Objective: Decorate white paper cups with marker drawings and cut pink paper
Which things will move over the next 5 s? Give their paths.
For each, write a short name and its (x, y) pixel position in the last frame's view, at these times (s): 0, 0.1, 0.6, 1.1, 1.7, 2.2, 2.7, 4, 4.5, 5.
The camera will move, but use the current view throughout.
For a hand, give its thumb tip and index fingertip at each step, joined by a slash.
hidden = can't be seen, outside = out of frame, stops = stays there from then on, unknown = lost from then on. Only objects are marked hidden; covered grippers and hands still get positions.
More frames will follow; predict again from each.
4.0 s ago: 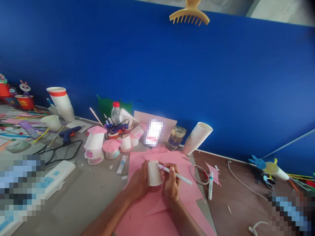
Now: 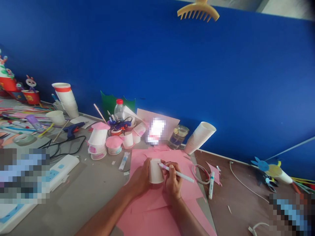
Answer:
white marker with pink tip: (176, 173) (177, 172) (177, 171) (178, 169) (179, 168) (179, 169) (177, 171) (178, 167) (177, 168) (176, 169)
left hand: (157, 178)/(156, 160) (157, 178)/(156, 160) (157, 178)/(155, 159) (154, 177)/(154, 160) (154, 177)/(154, 159) (153, 177)/(154, 159) (154, 176)/(153, 158) (154, 176)/(153, 158) (153, 177)/(154, 159) (154, 176)/(150, 156)
right hand: (172, 164)/(166, 166) (173, 164)/(167, 167) (173, 163)/(167, 166) (174, 161)/(169, 165) (173, 160)/(169, 166) (175, 161)/(170, 168) (174, 162)/(168, 168) (175, 159)/(171, 166) (173, 160)/(169, 167) (171, 160)/(168, 154)

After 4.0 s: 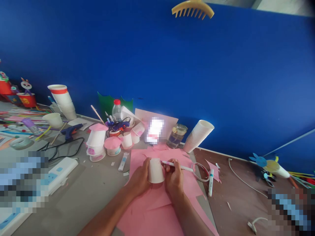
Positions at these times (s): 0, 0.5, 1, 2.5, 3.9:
white paper cup: (157, 170) (156, 171) (155, 168) (151, 163) (153, 168)
white marker with pink tip: (177, 166) (176, 167) (175, 168) (160, 170) (162, 169)
left hand: (154, 176)/(152, 158) (153, 177)/(153, 159) (154, 176)/(149, 156) (150, 172)/(146, 153) (152, 174)/(151, 159)
right hand: (174, 158)/(170, 165) (172, 159)/(169, 166) (170, 159)/(167, 153) (152, 169)/(160, 155) (158, 165)/(160, 156)

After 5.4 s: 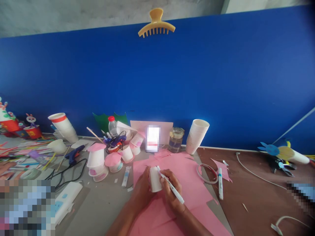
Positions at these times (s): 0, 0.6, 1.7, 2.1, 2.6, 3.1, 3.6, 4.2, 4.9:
white marker with pink tip: (171, 187) (172, 187) (172, 186) (173, 185) (175, 183) (176, 180) (178, 182) (173, 185) (177, 180)
right hand: (163, 178)/(160, 175) (164, 177)/(161, 175) (164, 176)/(161, 177) (165, 176)/(162, 175) (165, 173)/(162, 174) (168, 170)/(165, 171) (169, 172)/(166, 174) (165, 175)/(162, 176) (169, 171)/(165, 174)

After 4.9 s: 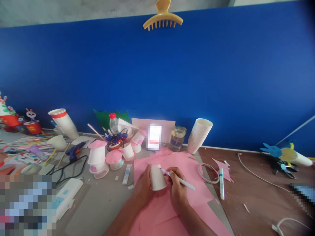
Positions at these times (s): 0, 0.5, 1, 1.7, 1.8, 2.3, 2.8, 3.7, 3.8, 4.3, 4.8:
white marker with pink tip: (178, 179) (178, 176) (169, 180) (175, 189) (174, 187) (172, 189) (172, 189) (174, 185) (174, 186) (176, 180) (169, 179)
right hand: (170, 170)/(167, 173) (173, 166)/(170, 162) (158, 176)/(162, 164) (168, 178)/(161, 174) (167, 178)/(161, 174) (165, 179)/(161, 177) (165, 179)/(160, 178) (168, 176)/(163, 175) (167, 177)/(162, 175) (171, 171)/(168, 165) (161, 175)/(162, 166)

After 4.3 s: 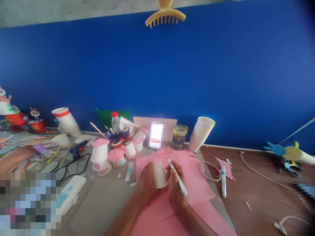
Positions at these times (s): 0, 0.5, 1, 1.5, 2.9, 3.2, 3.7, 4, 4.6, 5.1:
white marker with pink tip: (178, 178) (171, 177) (166, 177) (179, 180) (176, 180) (176, 180) (177, 181) (177, 180) (180, 175) (182, 174)
right hand: (173, 169)/(170, 163) (163, 172)/(164, 163) (158, 175)/(164, 163) (171, 170)/(166, 169) (168, 171)/(165, 171) (168, 171)/(165, 172) (169, 171)/(166, 172) (169, 171)/(166, 171) (172, 166)/(169, 168) (174, 166)/(172, 170)

